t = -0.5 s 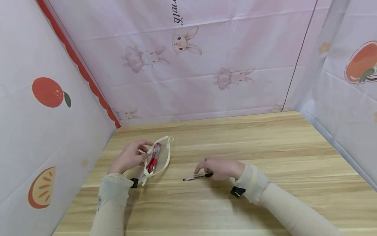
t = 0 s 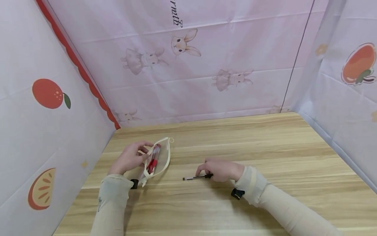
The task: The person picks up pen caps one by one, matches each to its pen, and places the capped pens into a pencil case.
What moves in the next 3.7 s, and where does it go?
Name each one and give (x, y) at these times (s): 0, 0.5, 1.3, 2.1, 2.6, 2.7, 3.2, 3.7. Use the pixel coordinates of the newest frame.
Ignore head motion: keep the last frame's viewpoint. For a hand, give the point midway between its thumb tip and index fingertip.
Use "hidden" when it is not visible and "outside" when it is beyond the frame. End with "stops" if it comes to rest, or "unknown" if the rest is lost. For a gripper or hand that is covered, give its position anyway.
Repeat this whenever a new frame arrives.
black pen with clear barrel: (201, 177) (200, 174) (191, 160) (172, 159) (166, 159) (165, 159) (164, 156) (159, 160)
right hand: (203, 176) (200, 175) (187, 159) (168, 159) (161, 158) (160, 158) (158, 155) (160, 154)

